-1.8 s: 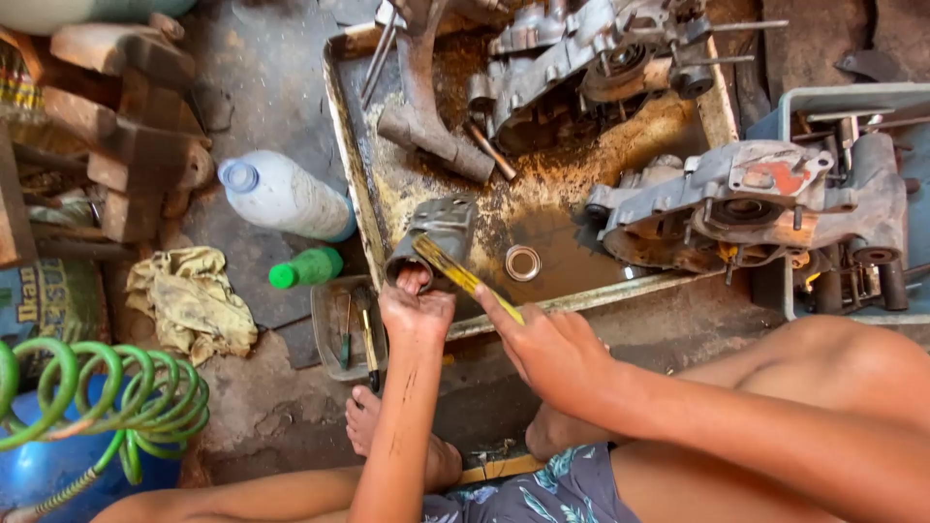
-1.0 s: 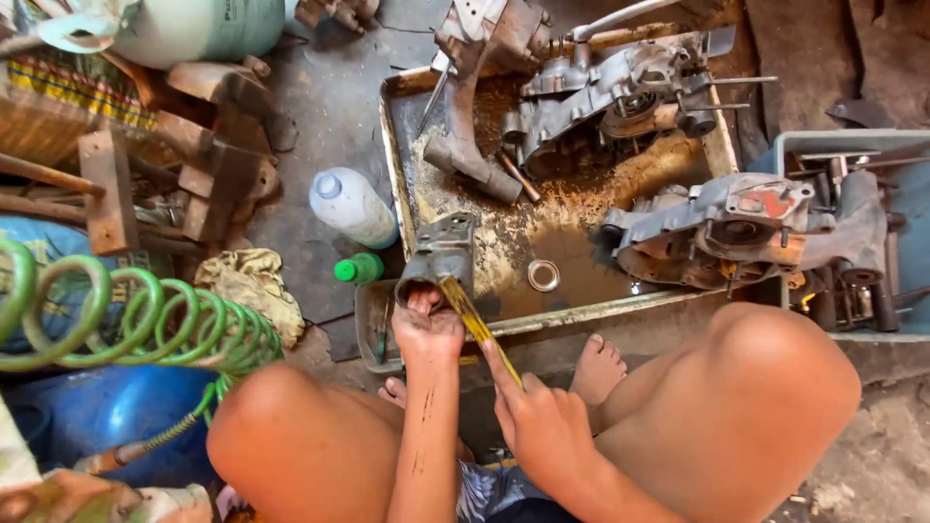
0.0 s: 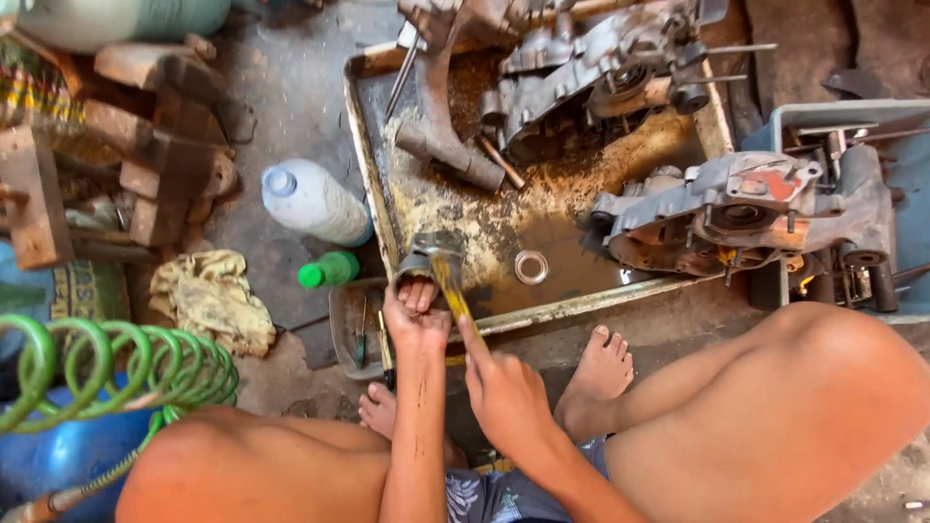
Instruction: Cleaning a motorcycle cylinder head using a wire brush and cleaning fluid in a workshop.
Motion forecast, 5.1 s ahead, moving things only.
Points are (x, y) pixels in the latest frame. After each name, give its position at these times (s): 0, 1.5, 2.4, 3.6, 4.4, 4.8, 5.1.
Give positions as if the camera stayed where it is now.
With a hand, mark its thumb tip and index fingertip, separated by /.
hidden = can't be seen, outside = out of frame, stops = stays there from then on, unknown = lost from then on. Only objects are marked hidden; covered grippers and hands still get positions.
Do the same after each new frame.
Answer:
yellow-handled wire brush: (456, 302) (443, 297) (450, 262) (446, 280) (447, 313) (451, 306) (447, 301)
left hand: (397, 275)/(395, 302) (391, 284)/(390, 307) (404, 286)/(407, 314) (388, 283)/(396, 314) (379, 282)/(385, 312) (384, 278)/(393, 300) (387, 278)/(391, 306)
right hand: (475, 361)/(462, 314) (461, 370)/(455, 317) (467, 333)/(464, 279) (470, 354)/(460, 306) (472, 388)/(460, 337) (473, 381)/(461, 336) (473, 371)/(456, 327)

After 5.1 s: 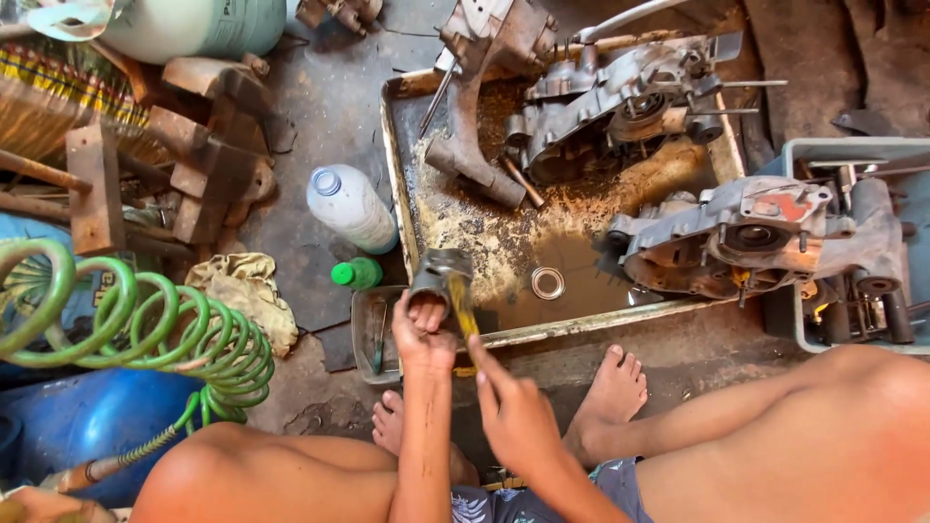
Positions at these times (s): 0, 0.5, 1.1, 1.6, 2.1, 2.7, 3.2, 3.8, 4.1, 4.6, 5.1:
small metal cylinder head: (437, 280) (444, 292) (451, 288) (436, 292) (461, 291) (433, 288) (447, 294) (429, 280) (438, 284) (421, 280) (435, 282)
yellow-handled wire brush: (464, 312) (477, 306) (481, 319) (464, 316) (480, 277) (464, 328) (479, 301) (456, 329) (452, 313) (476, 300) (449, 308)
left hand: (403, 292)/(406, 319) (420, 303)/(425, 319) (422, 301)/(425, 325) (404, 305)/(412, 329) (435, 307)/(442, 334) (403, 301)/(411, 326) (423, 311)/(429, 339) (393, 302)/(397, 332) (398, 306)/(400, 336) (376, 300)/(383, 332) (393, 306)/(397, 339)
right hand: (485, 382)/(471, 339) (489, 369)/(482, 326) (500, 389)/(489, 343) (480, 383)/(471, 334) (498, 344)/(488, 300) (481, 396)/(470, 351) (496, 367)/(484, 322) (472, 405)/(464, 352) (472, 385)/(462, 330) (493, 349)/(480, 305) (473, 380)/(460, 329)

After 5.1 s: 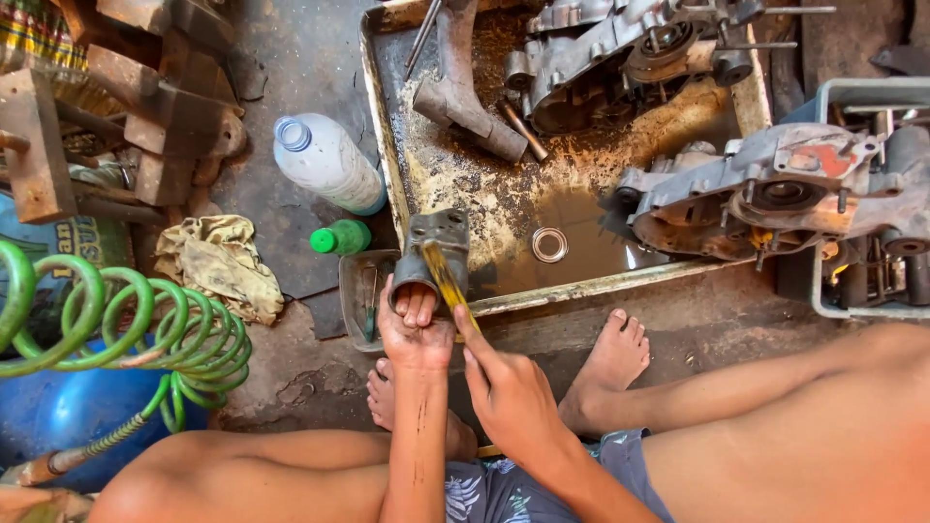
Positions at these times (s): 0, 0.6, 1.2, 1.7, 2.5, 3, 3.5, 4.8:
small metal cylinder head: (432, 253) (445, 258) (426, 246) (431, 245) (456, 232) (475, 228) (498, 254) (437, 267)
yellow-handled wire brush: (446, 285) (432, 267) (451, 296) (449, 271) (478, 279) (473, 309) (513, 257) (532, 293)
left hand: (387, 279)/(391, 316) (386, 279)/(386, 310) (376, 273)/(377, 303) (374, 271)/(381, 306) (370, 269)/(371, 311) (388, 263)/(385, 305) (426, 265)/(417, 311) (404, 274)/(417, 283)
right hand: (473, 363)/(459, 308) (458, 346)/(448, 288) (472, 365)/(462, 320) (474, 341)/(461, 293) (503, 338)/(491, 298) (508, 366)/(488, 325) (532, 311)/(522, 269) (532, 306)/(525, 297)

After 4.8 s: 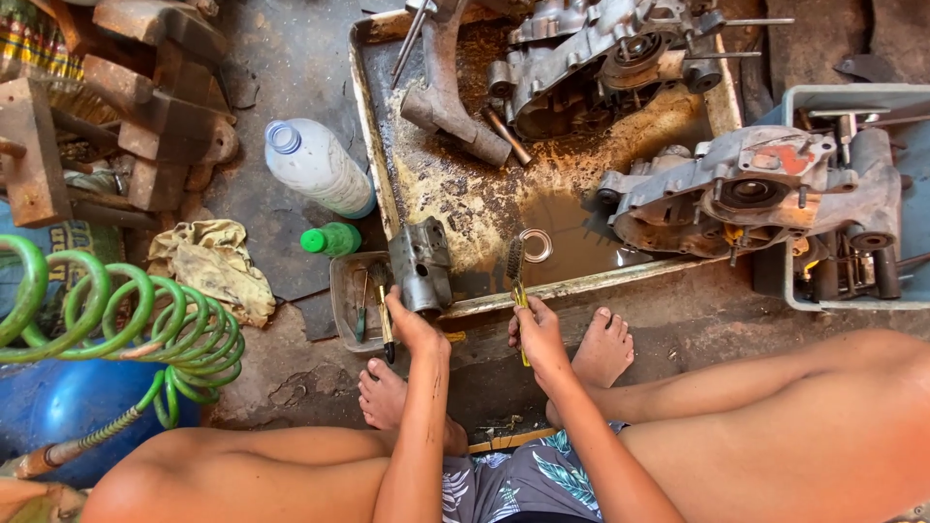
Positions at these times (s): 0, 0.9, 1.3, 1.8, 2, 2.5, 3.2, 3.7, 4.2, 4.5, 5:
small metal cylinder head: (420, 266) (421, 285) (402, 269) (402, 269) (402, 269) (402, 269) (430, 266) (431, 259) (472, 221) (463, 209) (455, 222)
yellow-handled wire brush: (519, 295) (482, 295) (372, 297) (370, 327) stops
green plastic bottle: (333, 240) (333, 240) (333, 240) (333, 240) (326, 239) (323, 257) (503, 230) (519, 240) (602, 198) (568, 167) (557, 168)
left hand: (392, 277)/(405, 286) (393, 296)/(409, 314) (348, 316)/(358, 317) (340, 278)/(298, 276) (337, 232)/(296, 215) (300, 260)/(264, 258) (405, 308)/(422, 321) (412, 298)/(419, 309) (409, 236)/(423, 245) (421, 222)/(415, 231) (401, 228)/(415, 235)
right hand: (518, 307)/(511, 298) (480, 314)/(487, 302) (382, 325)/(380, 305) (366, 304)/(370, 284) (336, 252)/(349, 207) (376, 213)/(375, 253) (552, 203)/(530, 211) (565, 218)/(544, 222) (568, 202)/(615, 160) (518, 182)/(575, 126) (507, 183)/(552, 134)

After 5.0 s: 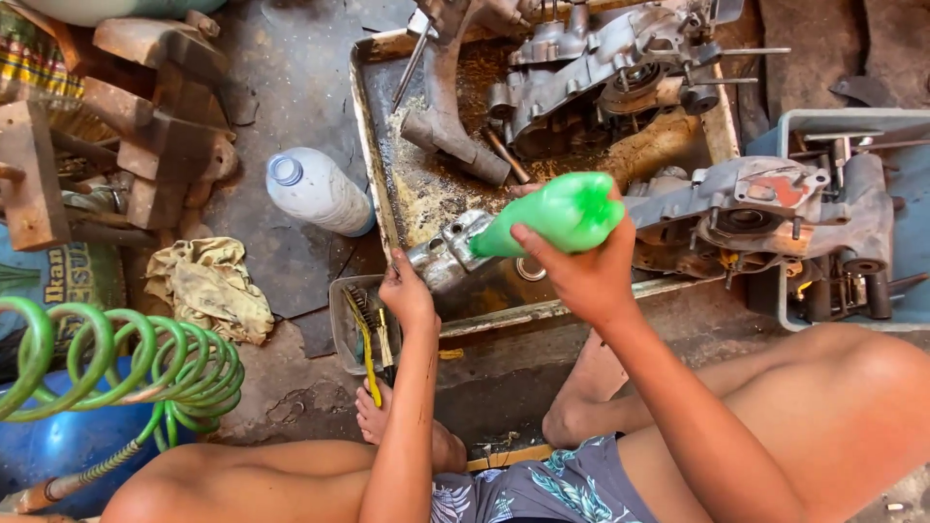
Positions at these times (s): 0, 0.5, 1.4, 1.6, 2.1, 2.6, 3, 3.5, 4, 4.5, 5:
small metal cylinder head: (450, 250) (455, 265) (455, 264) (484, 294) (455, 272) (476, 272) (462, 296) (462, 296) (447, 295) (463, 285) (486, 266)
green plastic bottle: (552, 218) (572, 217) (581, 231) (588, 224) (564, 216) (415, 271) (369, 271) (340, 267) (351, 252) stops
left hand: (397, 255)/(411, 260) (407, 247)/(428, 260) (439, 255)/(432, 259) (481, 283)/(469, 301) (397, 292)/(413, 298) (441, 303)/(437, 304) (397, 314)/(397, 311) (354, 287)/(317, 256) (378, 282)/(364, 286) (413, 278)/(426, 289) (431, 271)/(450, 284)
right hand: (503, 234)/(547, 189) (538, 225)/(588, 185) (522, 239)/(588, 192) (531, 234)/(594, 186) (613, 161)/(597, 184) (413, 230)/(409, 248) (361, 240)/(366, 256) (357, 230)/(358, 250) (466, 300)/(475, 241) (496, 305)/(494, 253) (511, 231)/(519, 220)

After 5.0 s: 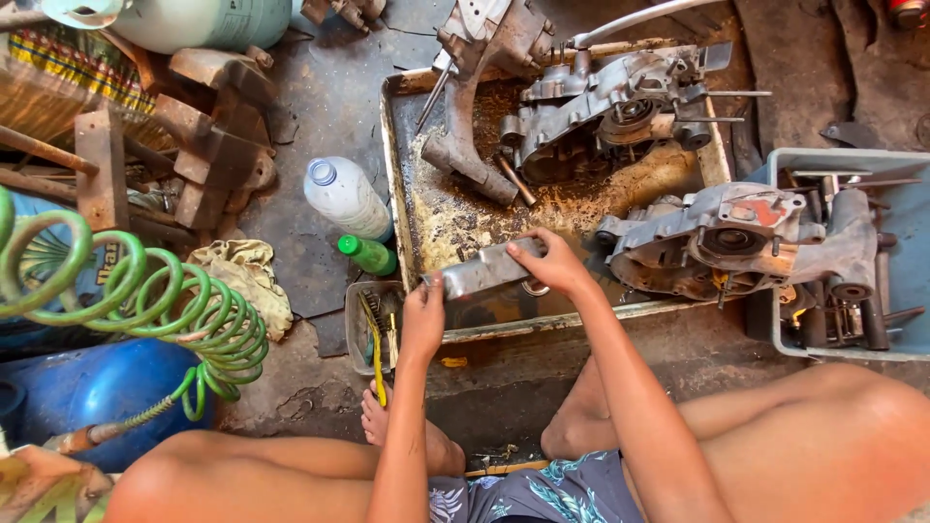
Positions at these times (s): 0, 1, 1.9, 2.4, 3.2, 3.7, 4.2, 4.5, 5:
small metal cylinder head: (485, 272) (484, 261) (492, 292) (483, 295) (492, 317) (484, 337) (443, 267) (450, 264) (454, 276)
small paintbrush with black-tipped handle: (392, 343) (392, 343) (392, 343) (392, 343) (389, 322) (423, 252) (457, 278) (490, 267) (481, 299)
left hand: (435, 276)/(452, 292) (467, 284)/(459, 314) (467, 287)/(476, 296) (463, 283)/(481, 297) (451, 310)/(466, 326) (463, 319)/(478, 337) (419, 257)/(429, 276) (421, 257)/(438, 274) (432, 263)/(450, 282)
right hand: (512, 245)/(520, 237) (534, 228)/(523, 221) (516, 256)/(507, 228) (488, 244)/(500, 211) (397, 361)/(398, 362) (412, 256)/(412, 261) (459, 291)/(450, 287) (489, 284)/(478, 275) (477, 309)/(477, 309)

